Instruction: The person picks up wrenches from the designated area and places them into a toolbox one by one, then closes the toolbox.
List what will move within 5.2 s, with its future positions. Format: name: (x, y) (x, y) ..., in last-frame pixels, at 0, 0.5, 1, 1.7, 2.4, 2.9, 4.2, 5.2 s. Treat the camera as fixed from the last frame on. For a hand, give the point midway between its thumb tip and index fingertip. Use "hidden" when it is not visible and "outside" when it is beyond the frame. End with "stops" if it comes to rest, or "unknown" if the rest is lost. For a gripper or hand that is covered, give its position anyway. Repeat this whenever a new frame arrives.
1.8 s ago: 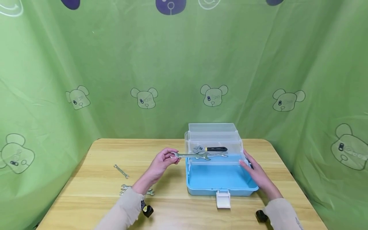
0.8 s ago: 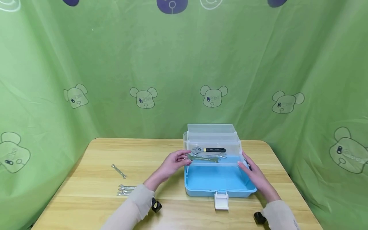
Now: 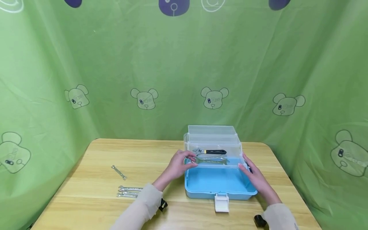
left hand: (206, 160) (207, 161) (207, 160) (203, 160) (163, 171) (141, 182) (136, 183) (136, 188)

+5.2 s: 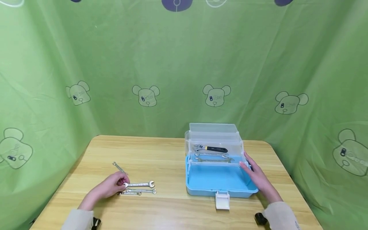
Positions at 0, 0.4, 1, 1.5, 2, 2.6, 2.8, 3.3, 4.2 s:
medium open-ended wrench: (139, 185) (137, 186) (138, 177) (139, 176) (139, 176) (140, 169) (139, 165) (140, 161) (165, 157)
left hand: (137, 185) (137, 185) (138, 175) (138, 173) (138, 174) (137, 168) (135, 165) (136, 164) (162, 159)

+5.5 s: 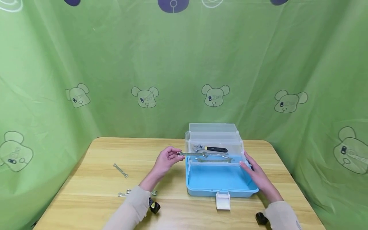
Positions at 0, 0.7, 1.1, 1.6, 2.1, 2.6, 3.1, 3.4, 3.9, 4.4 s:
medium open-ended wrench: (193, 154) (200, 154) (203, 154) (207, 155) (211, 155) stops
left hand: (190, 154) (201, 154) (203, 154) (207, 153) (209, 152) (211, 154) (212, 155) (209, 154) (208, 156) (211, 155)

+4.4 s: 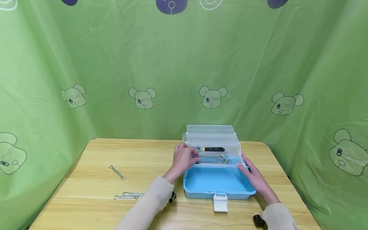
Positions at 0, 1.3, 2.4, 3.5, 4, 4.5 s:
left hand: (208, 156) (206, 155) (141, 186) (141, 192) (141, 189) (139, 184)

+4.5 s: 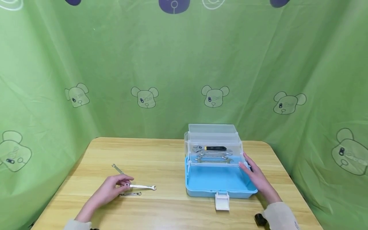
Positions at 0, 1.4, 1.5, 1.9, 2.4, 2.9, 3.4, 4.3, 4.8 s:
silver combination wrench: (140, 187) (142, 185) (142, 185) (141, 178) (141, 168) (147, 159) (168, 146) (189, 140) (195, 139)
left hand: (142, 182) (142, 183) (142, 183) (141, 177) (140, 169) (147, 160) (168, 148) (188, 139) (195, 137)

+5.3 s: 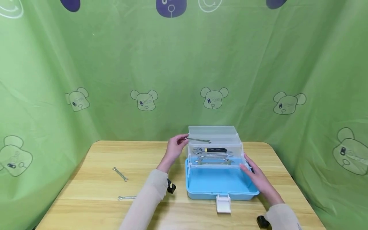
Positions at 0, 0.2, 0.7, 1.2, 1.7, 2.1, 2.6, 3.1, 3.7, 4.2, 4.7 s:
silver combination wrench: (198, 140) (201, 139) (204, 138) (206, 139) stops
small silver wrench: (120, 174) (120, 174) (120, 174) (120, 174) (120, 174) (120, 174) (120, 174) (120, 174) (119, 173) (125, 177) (130, 174)
left hand: (198, 137) (200, 136) (203, 136) (204, 137) (204, 137) (195, 139) (163, 148) (132, 161) (129, 169) (130, 172) (132, 175)

